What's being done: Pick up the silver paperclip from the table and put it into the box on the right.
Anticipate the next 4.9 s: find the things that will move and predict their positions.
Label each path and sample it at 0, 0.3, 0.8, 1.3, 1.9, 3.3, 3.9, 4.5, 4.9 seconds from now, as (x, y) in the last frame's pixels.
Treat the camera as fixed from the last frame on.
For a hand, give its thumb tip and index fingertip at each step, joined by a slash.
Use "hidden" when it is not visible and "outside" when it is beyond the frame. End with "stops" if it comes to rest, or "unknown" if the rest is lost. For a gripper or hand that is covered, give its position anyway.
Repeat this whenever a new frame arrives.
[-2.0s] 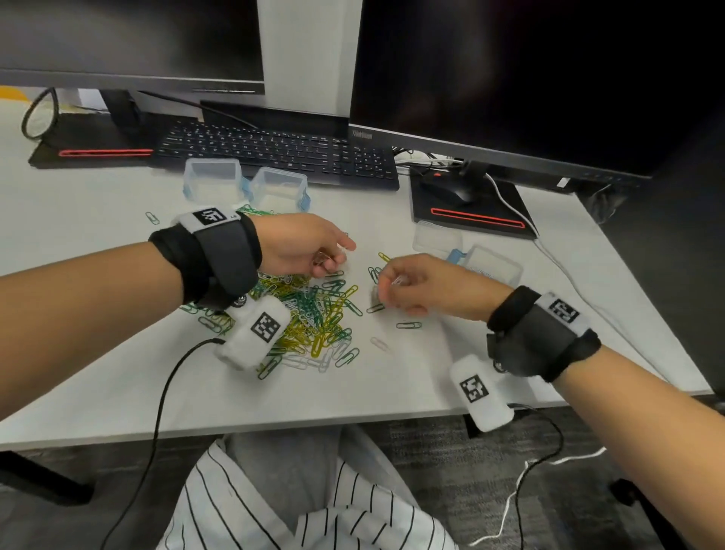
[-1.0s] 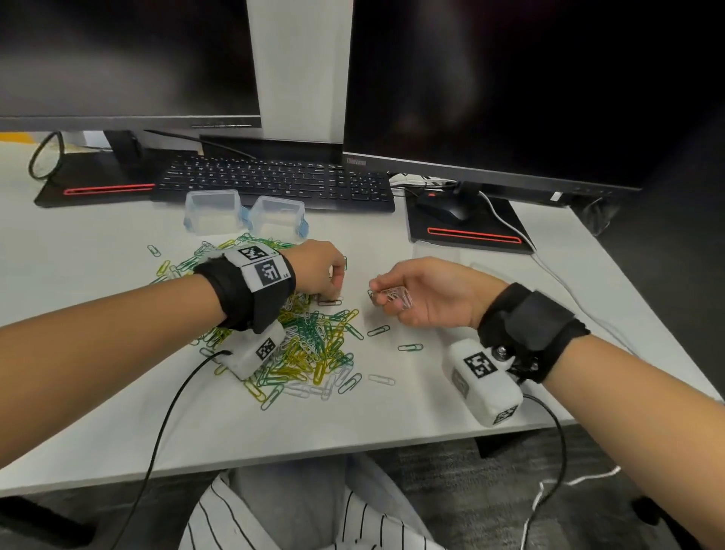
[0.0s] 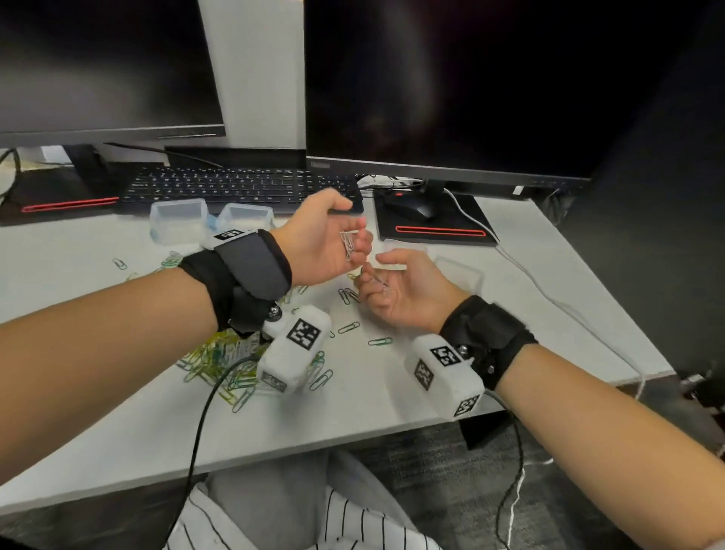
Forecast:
pile of green, yellow and silver paperclips: (227, 346) (227, 346) (227, 346) (227, 346) (207, 336) (218, 305) (243, 292) (254, 296) (239, 306)
clear plastic box with blue latches holding silver clips: (459, 276) (459, 276) (459, 276) (416, 284) stops
small bunch of silver paperclips: (379, 284) (418, 255) hidden hidden hidden hidden hidden hidden hidden
left hand: (355, 208)/(365, 223) (441, 210)/(443, 231) (396, 236)/(395, 239) (375, 339)/(370, 294) (219, 406)/(225, 320) (243, 406)/(233, 383) (147, 311)/(147, 270) (220, 273)/(213, 246) (218, 285)/(211, 274)
right hand: (374, 262)/(367, 268) (407, 234)/(407, 223) (459, 232)/(456, 226) (404, 266)/(415, 237) (285, 382)/(300, 335) (242, 396)/(240, 375) (351, 345)/(366, 307) (269, 267)/(286, 245) (221, 273)/(221, 260)

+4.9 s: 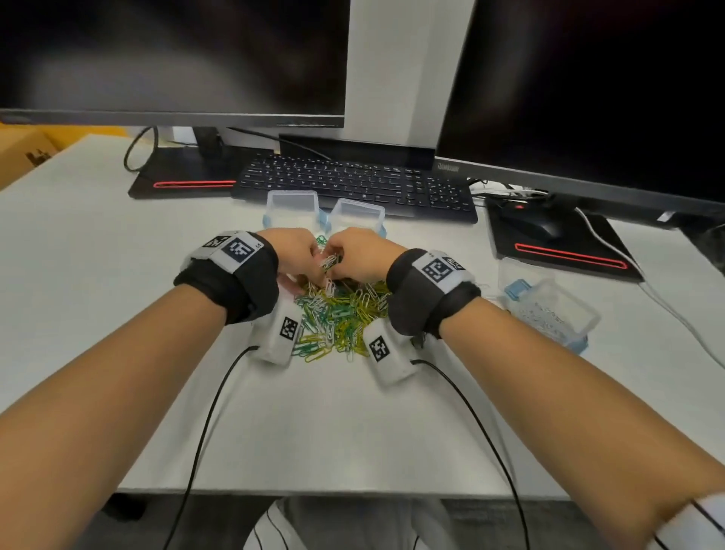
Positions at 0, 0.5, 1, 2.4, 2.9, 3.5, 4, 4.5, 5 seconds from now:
pile of green, yellow and silver paperclips: (340, 308) (362, 303) (362, 305) (366, 309) stops
small bunch of silver paperclips: hidden hidden hidden hidden (374, 256) (392, 242) (366, 245) (375, 238) (380, 245)
left hand: (324, 285)/(319, 272) (351, 240)/(358, 238) (350, 239)/(359, 232) (355, 234)/(362, 233) (356, 246)/(365, 247) (351, 236)/(356, 222) (371, 239)/(377, 244) (364, 238)/(365, 243) (368, 245)/(363, 248)
right hand: (329, 273)/(328, 257) (382, 247)/(368, 238) (384, 241)/(375, 236) (386, 300)/(387, 287) (382, 266)/(383, 269) (384, 228)/(404, 245) (371, 242)/(358, 240) (388, 239)/(386, 233) (380, 238)/(373, 242)

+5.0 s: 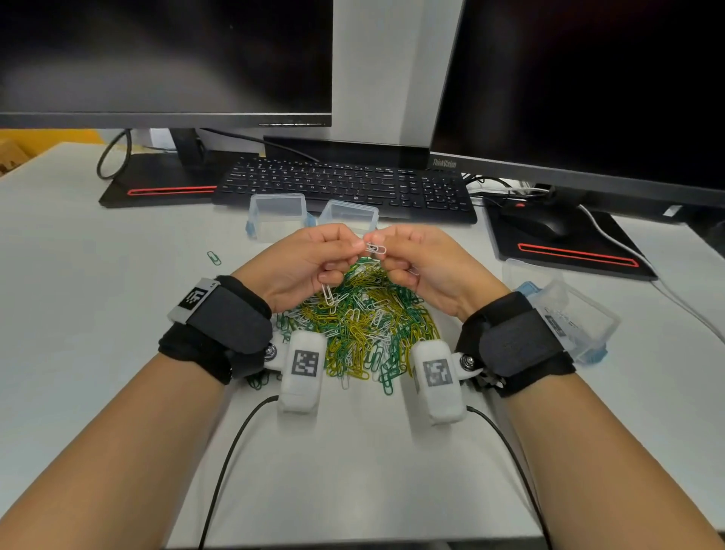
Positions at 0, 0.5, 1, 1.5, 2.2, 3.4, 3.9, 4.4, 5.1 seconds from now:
pile of green, yellow and silver paperclips: (360, 318) (360, 318) (360, 318) (360, 318) (360, 318) (360, 318) (360, 318) (360, 318) (353, 303)
small bunch of silver paperclips: (374, 248) (361, 243) (347, 253) (615, 251) hidden hidden hidden hidden hidden
left hand: (361, 249)/(355, 253) (361, 236)/(363, 240) (329, 192)/(354, 194) (340, 211)/(356, 209) (374, 258)/(387, 244) (377, 294)/(389, 278) (364, 268)/(376, 256) (369, 320)/(379, 277) (353, 260)/(361, 247)
right hand: (374, 241)/(366, 245) (367, 240)/(366, 243) (349, 253)/(342, 266) (613, 216)/(606, 234) (489, 294)/(480, 286) (446, 317)/(459, 319) (593, 294)/(596, 295) (440, 371)/(461, 328) (392, 265)/(372, 254)

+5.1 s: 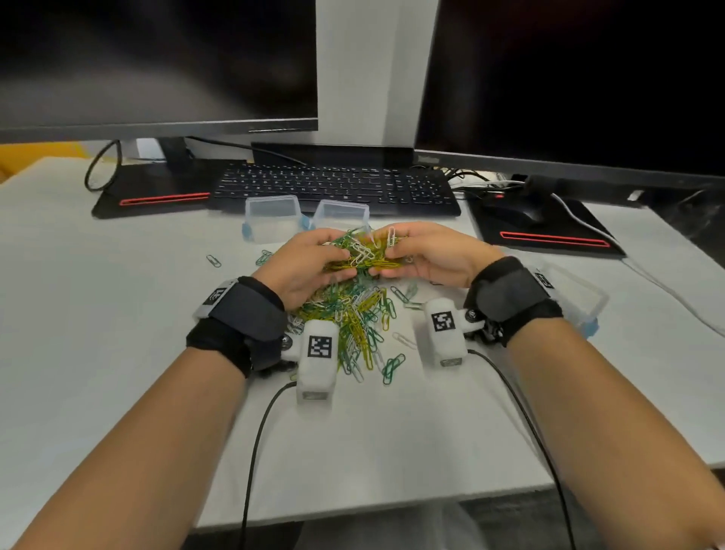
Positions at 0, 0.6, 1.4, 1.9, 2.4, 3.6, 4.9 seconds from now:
left hand: (349, 254)/(356, 241) (334, 236)/(353, 221) (356, 248)/(370, 217) (335, 239)/(362, 225) (330, 248)/(353, 219) (333, 223)/(345, 199) (334, 246)/(346, 224)
right hand: (386, 257)/(367, 247) (396, 236)/(375, 229) (361, 230)/(360, 227) (380, 242)/(377, 239) (387, 290)/(389, 278) (354, 282)/(354, 281) (379, 244)/(376, 251)

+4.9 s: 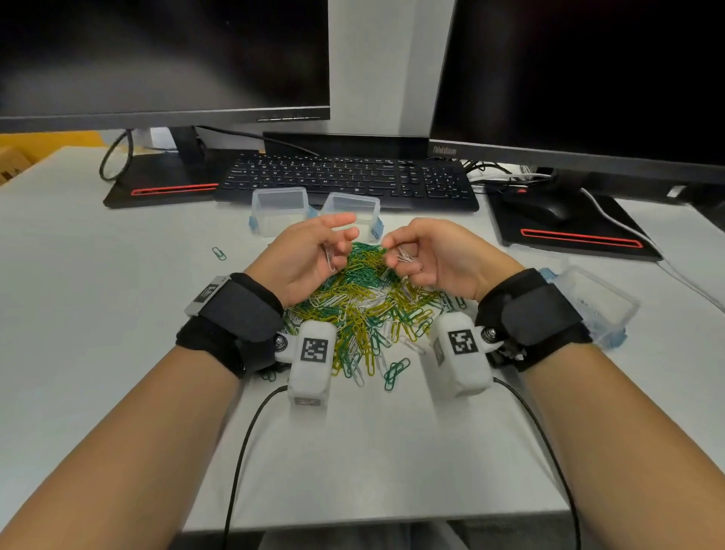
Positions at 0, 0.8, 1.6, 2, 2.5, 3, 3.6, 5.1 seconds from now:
small bunch of silver paperclips: (403, 255) hidden hidden hidden (426, 224) (415, 237) (402, 253) hidden
silver paperclip: (330, 257) (331, 262) hidden hidden hidden hidden (364, 238) hidden
left hand: (341, 241)/(354, 218) (341, 250)/(343, 219) (316, 238)/(331, 220) (312, 242)/(329, 222) (327, 224)/(320, 226) (331, 255)/(319, 249) (369, 228)/(367, 237) (433, 294)/(405, 278)
right hand: (388, 240)/(384, 248) (378, 269)/(378, 275) (357, 259)/(353, 262) (353, 262)/(352, 269) (423, 196)/(424, 217) (418, 206)/(434, 223) (379, 226)/(374, 242) (637, 210)/(606, 215)

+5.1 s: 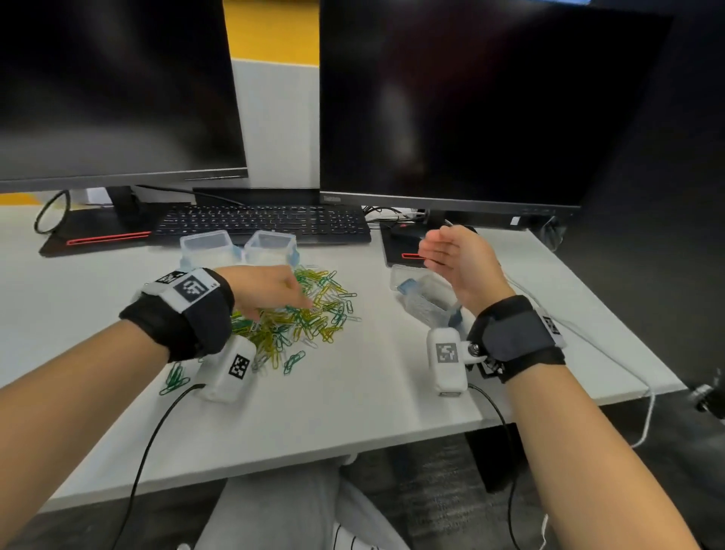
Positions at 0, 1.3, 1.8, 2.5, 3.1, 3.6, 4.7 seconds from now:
pile of green, yellow and silver paperclips: (289, 318) (270, 303) (265, 309) (264, 305) (265, 311) stops
left hand: (315, 299)/(301, 292) (258, 261)/(276, 252) (273, 271)/(278, 260) (265, 257)/(269, 254) (248, 256)/(257, 255) (264, 312)/(270, 296) (292, 306)/(283, 298)
right hand: (440, 233)/(424, 237) (298, 262)/(284, 259) (288, 266)/(278, 258) (288, 254)/(284, 254) (269, 293)/(286, 300) (298, 258)/(295, 258) (300, 301)/(315, 296)

